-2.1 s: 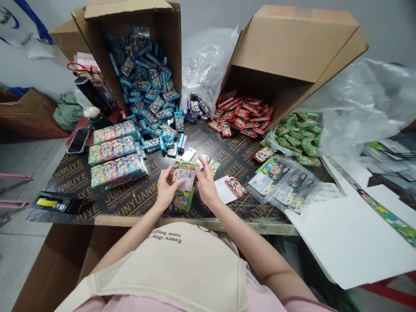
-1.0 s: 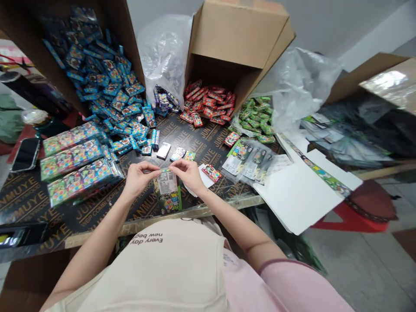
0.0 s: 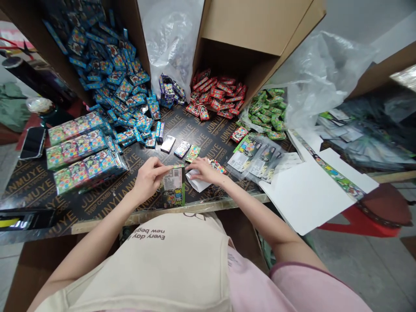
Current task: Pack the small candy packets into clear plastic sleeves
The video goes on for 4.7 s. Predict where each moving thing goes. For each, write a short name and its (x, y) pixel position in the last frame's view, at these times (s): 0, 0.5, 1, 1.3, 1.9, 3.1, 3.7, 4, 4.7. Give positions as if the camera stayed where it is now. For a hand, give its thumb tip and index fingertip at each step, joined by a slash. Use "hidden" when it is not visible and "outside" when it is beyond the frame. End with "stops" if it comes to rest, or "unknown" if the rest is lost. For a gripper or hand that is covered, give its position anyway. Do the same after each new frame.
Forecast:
clear sleeve with green printed card: (174, 185) (172, 185) (172, 184) (171, 184) (171, 186) (154, 180) (165, 185) (163, 187) (162, 189)
small white sticker backing sheet: (198, 181) (197, 182) (197, 182) (196, 181) (197, 181) (197, 178) (186, 179) stops
left hand: (167, 170)/(173, 168) (165, 169)/(172, 165) (164, 169)/(171, 165) (164, 168)/(170, 165) (165, 170)/(165, 172) (167, 200)/(177, 188) (162, 169)/(165, 163) (162, 172)/(163, 169) (158, 176)/(156, 177)
right hand: (189, 175)/(186, 170) (187, 173)/(187, 175) (187, 172)/(189, 174) (188, 170)/(189, 172) (166, 165)/(161, 153) (198, 167)/(199, 170) (177, 161)/(179, 149) (172, 168)/(171, 161) (155, 172)/(162, 170)

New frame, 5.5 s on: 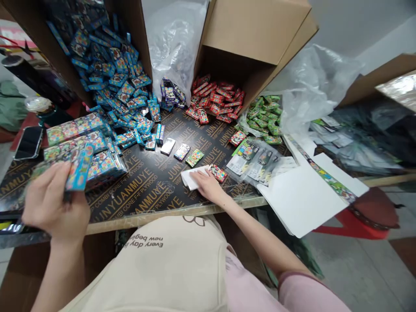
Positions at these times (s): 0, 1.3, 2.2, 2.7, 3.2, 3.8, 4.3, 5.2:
bunch of empty printed plastic sleeves: (255, 162) (255, 162) (236, 150) hidden hidden (212, 143) stops
clear sleeve with green printed card: hidden hidden hidden hidden hidden (198, 149) (198, 149) (176, 164)
white sheet of small labels: (285, 166) (285, 166) (285, 166) (285, 166) (285, 166) (285, 166) (254, 167) (252, 172)
left hand: (86, 186)/(69, 165) (177, 190)/(175, 176) (176, 190)/(176, 176) (176, 190)/(176, 176) (176, 190)/(177, 176) (176, 190)/(176, 177) (176, 188)/(176, 176) (169, 160)/(182, 155)
right hand: (198, 186)/(190, 174) (354, 248)/(376, 255) (249, 150)/(280, 149) unknown

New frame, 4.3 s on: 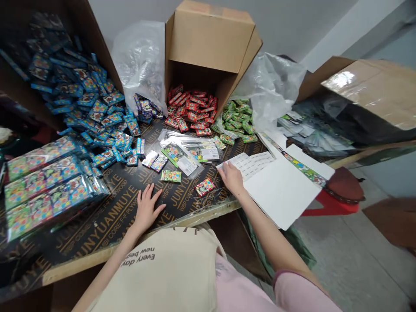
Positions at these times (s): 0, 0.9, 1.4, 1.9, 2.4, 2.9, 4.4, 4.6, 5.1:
clear sleeve with green printed card: (181, 159) (157, 179) (152, 200) (151, 208) (156, 189) (151, 194) (155, 211) (151, 213) (138, 213)
left hand: (163, 202)/(161, 189) (146, 177)/(162, 168) (153, 204)/(162, 188) (151, 207)/(160, 197) (149, 201)/(141, 215) (149, 206)/(147, 206) (147, 203)/(147, 204) (146, 201)/(147, 202) (106, 215)/(107, 213)
right hand: (217, 169)/(220, 164) (172, 183)/(176, 183) (153, 189)/(156, 174) (154, 206)/(145, 185) (152, 190)/(156, 184) (157, 204)/(161, 193) (159, 197)/(156, 195) (163, 198)/(156, 197) (116, 166)/(116, 155)

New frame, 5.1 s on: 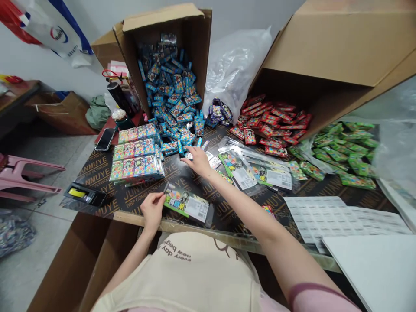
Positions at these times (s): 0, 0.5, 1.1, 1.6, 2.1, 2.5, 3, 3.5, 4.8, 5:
clear sleeve with green printed card: (188, 205) (186, 207) (186, 208) (186, 205) (187, 199) stops
blue candy packet: (184, 152) (179, 173) (208, 191) (224, 201) (216, 207) (215, 204) (225, 197) (213, 203) hidden hidden
purple candy packet: (205, 159) (205, 159) (205, 159) (205, 159) (205, 159) (205, 159) (205, 159) (205, 159) (216, 191) (213, 199)
left hand: (166, 194)/(166, 192) (181, 176)/(182, 179) (199, 192)/(204, 193) (198, 220)/(207, 193) (198, 213)/(200, 178) (197, 213)/(195, 175) (196, 212)/(192, 173) (198, 214)/(194, 176) (200, 206)/(201, 173) (200, 211)/(201, 176)
right hand: (181, 157)/(183, 148) (182, 186)/(178, 181) (207, 200)/(210, 177) (217, 215)/(224, 190) (213, 218)/(213, 194) (214, 217)/(214, 195) (222, 211)/(220, 187) (211, 217)/(209, 190) (216, 204)/(217, 179) (217, 212)/(210, 186)

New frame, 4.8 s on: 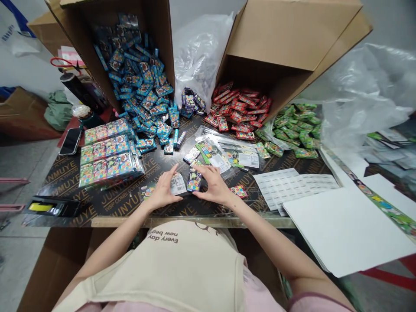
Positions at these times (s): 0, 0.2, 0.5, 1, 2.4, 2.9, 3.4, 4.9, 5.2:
clear sleeve with green printed card: (166, 188) (166, 191) (163, 188) (167, 192) (170, 192) (167, 188) (163, 190) (194, 194) (199, 195)
purple candy packet: (194, 179) (192, 188) (185, 181) hidden hidden hidden hidden hidden hidden
red candy packet: hidden hidden hidden (224, 124) (193, 190) hidden hidden hidden hidden
green candy packet: (197, 165) (197, 165) (197, 165) (197, 165) (197, 165) (200, 168) (190, 189) hidden hidden
left hand: (180, 196)/(177, 165) (181, 201)/(178, 167) (178, 196)/(171, 164) (179, 198)/(188, 183) (177, 202)/(176, 170) (178, 197)/(175, 170) (188, 181)/(188, 187) (185, 172)/(185, 170) (189, 172)/(187, 169)
right hand: (195, 191)/(193, 168) (195, 199)/(186, 176) (188, 191)/(190, 169) (216, 131)/(224, 120) (190, 204)/(190, 177) (199, 175)/(201, 159) (193, 200)/(190, 172) (198, 170)/(199, 165) (198, 171)/(198, 169)

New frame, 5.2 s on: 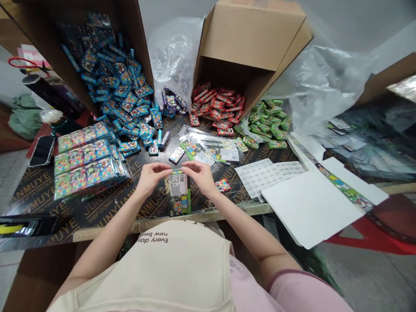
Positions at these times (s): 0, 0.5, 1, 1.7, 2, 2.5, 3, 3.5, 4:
clear sleeve with green printed card: (179, 192) (189, 192) (179, 191) (194, 196) stops
white sheet of small labels: (255, 177) (255, 177) (254, 176) (237, 174) (233, 168) (232, 170) (241, 191) (237, 192) (232, 204)
left hand: (173, 171)/(171, 169) (177, 177)/(177, 178) (169, 168)/(171, 168) (225, 182)/(219, 175) (221, 181)/(203, 157) (220, 180)/(213, 175) (227, 174)/(220, 178) (221, 177)/(214, 178) (216, 179)/(210, 182)
right hand: (182, 169)/(182, 167) (185, 174)/(181, 176) (241, 176)/(244, 165) (224, 197)/(218, 192) (238, 189)/(246, 172) (236, 184)/(234, 180) (230, 177)/(231, 175) (228, 175)/(233, 153) (224, 177)/(220, 159)

